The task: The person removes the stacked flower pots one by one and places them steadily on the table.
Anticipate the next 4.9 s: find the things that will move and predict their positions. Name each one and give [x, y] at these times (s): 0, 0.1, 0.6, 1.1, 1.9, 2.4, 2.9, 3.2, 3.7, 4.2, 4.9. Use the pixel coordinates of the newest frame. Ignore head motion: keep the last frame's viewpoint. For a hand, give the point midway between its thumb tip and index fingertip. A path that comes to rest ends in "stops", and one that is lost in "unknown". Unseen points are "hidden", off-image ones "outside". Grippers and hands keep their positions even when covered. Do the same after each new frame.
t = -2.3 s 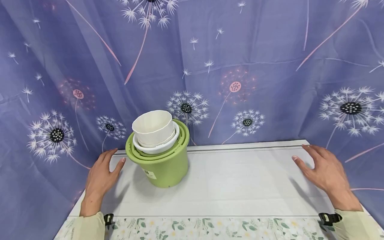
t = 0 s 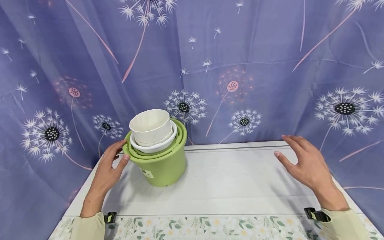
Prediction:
right hand: [281, 145] [280, 145] [274, 144] [269, 142] [257, 141] [251, 140] [245, 138] [240, 137] [232, 136] [223, 136] [210, 135]

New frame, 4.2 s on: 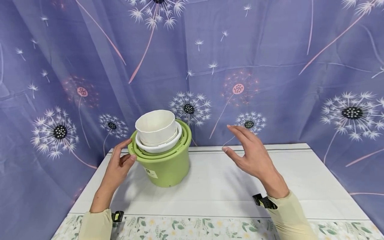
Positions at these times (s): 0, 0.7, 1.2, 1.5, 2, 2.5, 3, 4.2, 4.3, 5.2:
right hand: [228, 138] [215, 137] [208, 136] [203, 136] [197, 134] [191, 134] [184, 133] [172, 132] [171, 132] [166, 133]

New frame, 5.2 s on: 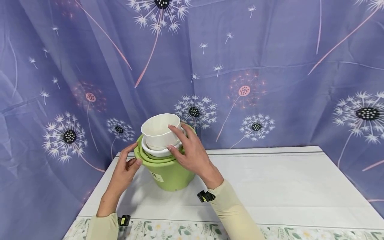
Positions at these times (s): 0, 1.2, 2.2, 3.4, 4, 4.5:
white faceted flower pot: [161, 132] [162, 132] [163, 128] [163, 125] [164, 121] [170, 116]
right hand: [171, 136] [172, 139] [173, 138] [174, 135] [176, 133] [180, 130]

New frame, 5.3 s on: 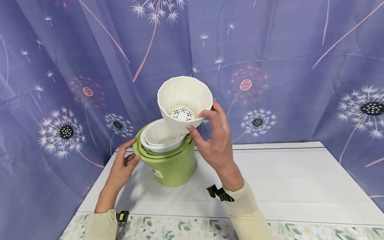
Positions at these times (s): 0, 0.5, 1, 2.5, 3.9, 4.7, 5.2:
white faceted flower pot: [185, 105] [199, 103] [209, 107] [219, 121] [219, 134] [218, 139] [218, 142]
right hand: [195, 121] [209, 119] [220, 120] [231, 134] [231, 145] [231, 148] [231, 151]

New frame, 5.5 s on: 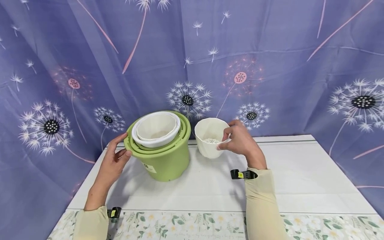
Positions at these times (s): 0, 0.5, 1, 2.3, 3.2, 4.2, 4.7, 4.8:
right hand: [224, 146] [224, 148] [223, 148] [220, 137] [213, 130] [203, 129] [198, 130] [197, 130]

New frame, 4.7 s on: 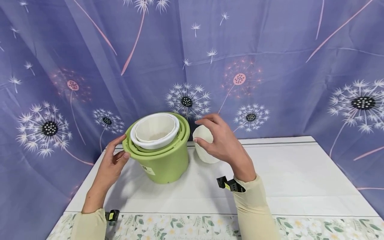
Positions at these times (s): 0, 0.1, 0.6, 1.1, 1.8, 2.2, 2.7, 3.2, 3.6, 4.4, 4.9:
right hand: [197, 132] [196, 132] [189, 133] [184, 133] [172, 135] [170, 135] [166, 137] [165, 139] stops

